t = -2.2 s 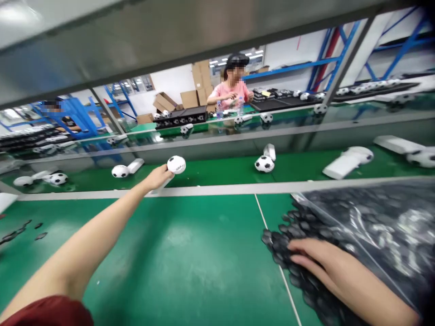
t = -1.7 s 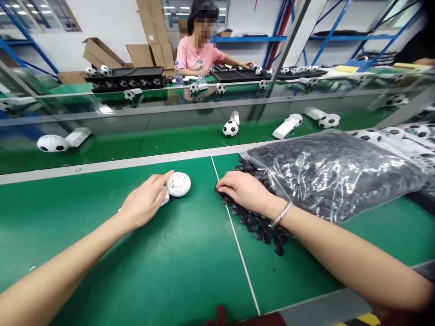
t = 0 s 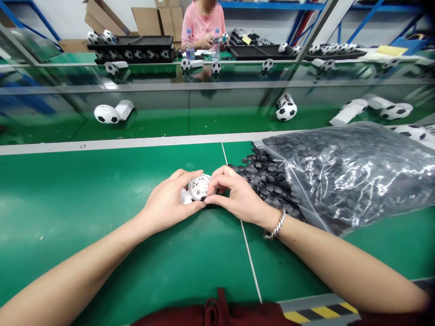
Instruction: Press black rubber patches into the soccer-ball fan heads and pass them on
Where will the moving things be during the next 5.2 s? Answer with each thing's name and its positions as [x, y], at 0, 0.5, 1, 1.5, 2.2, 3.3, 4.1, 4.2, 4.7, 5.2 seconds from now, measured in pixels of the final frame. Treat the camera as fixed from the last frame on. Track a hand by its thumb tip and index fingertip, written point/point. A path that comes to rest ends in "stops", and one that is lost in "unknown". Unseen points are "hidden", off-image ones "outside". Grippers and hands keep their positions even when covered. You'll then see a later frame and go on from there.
white soccer-ball handheld fan: [194, 190] [197, 189] [190, 189] [190, 189] [190, 186] [197, 184] [200, 183] [197, 182] stops
black rubber patch: [205, 197] [206, 197] [196, 201] [195, 200] [191, 198] hidden hidden hidden hidden hidden
black rubber patch: hidden hidden [231, 168] [219, 184] [210, 197] [194, 204] hidden hidden hidden hidden
black rubber patch: hidden hidden hidden hidden hidden [211, 199] [207, 202] [204, 200] [200, 202] [180, 196]
left hand: [203, 201]/[203, 173] [203, 200]/[203, 174] [188, 195]/[204, 176] [190, 196]/[205, 174] [208, 200]/[207, 178] [206, 209]/[213, 186] [202, 203]/[210, 189] [201, 203]/[209, 189] [203, 207]/[200, 179] [184, 200]/[200, 177]
right hand: [206, 200]/[209, 195] [211, 184]/[216, 181] [230, 172]/[231, 169] [223, 183]/[219, 184] [210, 195]/[215, 189] [215, 201]/[211, 202] [205, 201]/[212, 198] [204, 197]/[212, 196] [231, 170]/[231, 170] [216, 191]/[206, 194]

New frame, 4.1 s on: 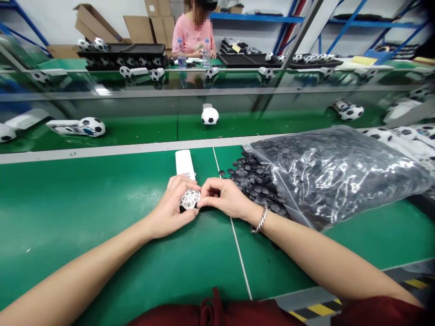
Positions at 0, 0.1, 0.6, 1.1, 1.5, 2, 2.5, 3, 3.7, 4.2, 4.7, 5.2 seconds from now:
white soccer-ball handheld fan: [188, 187] [185, 187] [185, 186] [184, 186] [181, 185] [186, 179] [193, 108] stops
white soccer-ball handheld fan: [209, 114] [209, 114] [209, 114] [209, 114] [209, 114] [209, 114] [259, 106] [224, 164] [183, 188] [186, 193] stops
black rubber patch: [197, 206] [195, 204] [190, 206] [170, 201] hidden hidden hidden hidden hidden hidden hidden hidden
black rubber patch: hidden hidden hidden hidden hidden hidden hidden hidden [217, 182] [200, 198] [197, 197] [196, 199]
left hand: [192, 207]/[200, 193] [191, 207]/[199, 193] [194, 210]/[190, 183] [175, 205]/[190, 182] [190, 203]/[190, 182] [187, 186]/[192, 173] [190, 133]/[181, 116] [212, 178]/[224, 129] [187, 198]/[189, 171] [196, 204]/[195, 175] [198, 202]/[195, 177] [190, 201]/[193, 176]
right hand: [195, 205]/[202, 202] [194, 201]/[202, 200] [221, 174]/[221, 173] [205, 194]/[195, 198] [187, 198]/[186, 200] [195, 168]/[196, 156] [255, 115]/[262, 107] [229, 186]/[216, 160] [217, 186]/[218, 184] [204, 200]/[199, 200] [199, 199]/[193, 178] [219, 191]/[219, 187]

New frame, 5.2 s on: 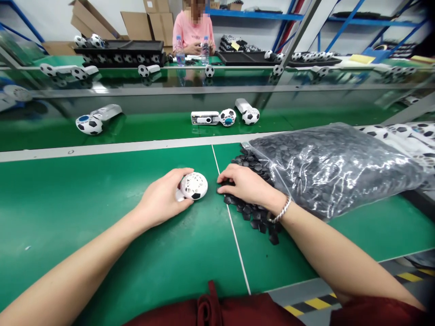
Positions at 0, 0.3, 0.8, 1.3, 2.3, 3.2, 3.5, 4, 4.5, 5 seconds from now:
white soccer-ball handheld fan: [188, 188] [183, 191] [180, 190] [178, 189] [185, 186] [185, 187] [184, 187] [190, 185] [184, 188] [174, 179]
black rubber patch: [196, 196] [193, 199] [183, 198] [180, 199] hidden hidden hidden hidden hidden hidden
black rubber patch: hidden [213, 188] [207, 188] [194, 201] [193, 201] [180, 205] [181, 204] hidden hidden hidden
black rubber patch: hidden hidden hidden hidden hidden [202, 197] [196, 204] [196, 203] [192, 205] [176, 195]
left hand: [190, 198]/[193, 173] [186, 196]/[197, 175] [175, 192]/[199, 176] [202, 208]/[199, 176] [197, 208]/[198, 179] [188, 209]/[203, 185] [196, 209]/[203, 187] [194, 206]/[202, 188] [197, 216]/[201, 189] [179, 199]/[185, 181]
right hand: [219, 188]/[219, 184] [217, 191]/[213, 191] [210, 190]/[204, 188] [201, 203]/[193, 203] [229, 165]/[234, 166] [205, 198]/[200, 199] [200, 202]/[200, 204] [215, 173]/[218, 173] [233, 161]/[231, 162] [216, 155]/[215, 155]

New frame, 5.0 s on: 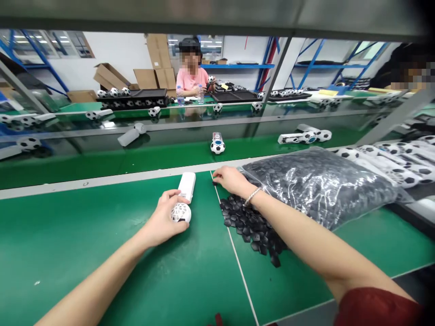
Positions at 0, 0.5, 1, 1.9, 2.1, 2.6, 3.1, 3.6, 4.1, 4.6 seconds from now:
white soccer-ball handheld fan: [183, 204] [187, 208] [191, 207] [196, 209] [197, 209] [197, 209] [197, 209] [197, 209] [151, 149] [159, 149]
white soccer-ball handheld fan: [133, 134] [133, 134] [133, 134] [133, 134] [133, 134] [133, 134] [133, 134] [133, 134] [196, 124] [205, 128]
black rubber patch: [181, 220] [185, 225] [188, 226] [186, 227] [186, 226] [186, 226] hidden hidden hidden hidden
black rubber patch: [215, 182] [217, 185] [213, 198] [204, 211] [203, 211] [204, 216] [201, 220] hidden hidden hidden
left hand: [184, 224]/[190, 206] [187, 230]/[196, 211] [195, 226]/[196, 203] [194, 231]/[201, 206] [194, 232]/[203, 207] [193, 231]/[201, 206] [202, 225]/[203, 208] [199, 224]/[203, 210] [162, 161]/[154, 148] [165, 160]/[157, 150]
right hand: [216, 180]/[215, 180] [216, 185]/[214, 185] [212, 195]/[212, 197] [208, 211]/[205, 212] [207, 213]/[202, 211] [204, 220]/[204, 219] [202, 219]/[203, 220] [198, 221]/[203, 214] [199, 133]/[202, 126] [207, 128]/[208, 129]

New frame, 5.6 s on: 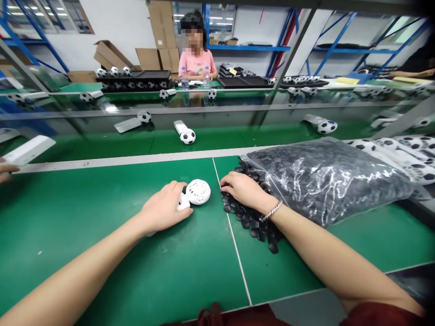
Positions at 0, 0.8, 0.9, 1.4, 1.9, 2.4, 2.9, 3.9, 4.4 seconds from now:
black rubber patch: hidden [210, 204] [210, 202] [203, 208] [203, 207] [197, 208] [196, 206] [190, 209] [188, 207]
black rubber patch: hidden hidden hidden hidden hidden hidden [228, 204] [207, 207] [204, 207]
left hand: [191, 208]/[188, 189] [198, 211]/[204, 183] [198, 211]/[204, 183] [204, 212]/[203, 183] [205, 208]/[204, 185] [187, 205]/[201, 184] [186, 205]/[203, 184] [197, 215]/[205, 186] [205, 209]/[205, 188]
right hand: [222, 188]/[222, 189] [214, 205]/[208, 205] [214, 206]/[206, 204] [206, 209]/[207, 209] [204, 210]/[203, 189] [228, 188]/[228, 190] [229, 205]/[228, 204] [212, 208]/[210, 208] [205, 206]/[209, 205]

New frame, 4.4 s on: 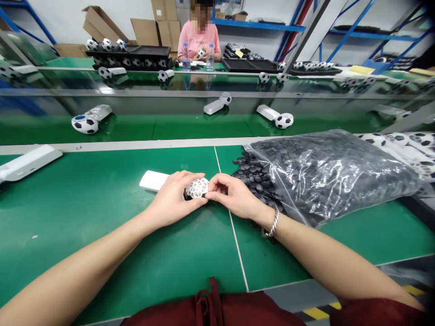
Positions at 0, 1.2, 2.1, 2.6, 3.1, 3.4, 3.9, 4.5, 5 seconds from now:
white soccer-ball handheld fan: [186, 187] [190, 184] [193, 185] stops
black rubber patch: [205, 196] [196, 201] [194, 203] [189, 203] [189, 205] [190, 203] hidden hidden hidden
black rubber patch: hidden [225, 183] [225, 186] [210, 198] [205, 204] [204, 202] [204, 201] [204, 201] [205, 205]
left hand: [205, 198]/[206, 176] [206, 208]/[206, 175] [202, 210]/[210, 179] [192, 211]/[211, 187] [201, 216]/[213, 187] [211, 209]/[213, 188] [209, 206]/[208, 188] [210, 205]/[207, 186] [207, 212]/[207, 184]
right hand: [206, 195]/[210, 194] [228, 185]/[230, 186] [225, 190]/[229, 189] [215, 199]/[208, 200] [215, 204]/[203, 210] [208, 202]/[204, 202] [204, 200]/[210, 199] [205, 201]/[209, 197] [211, 205]/[203, 203]

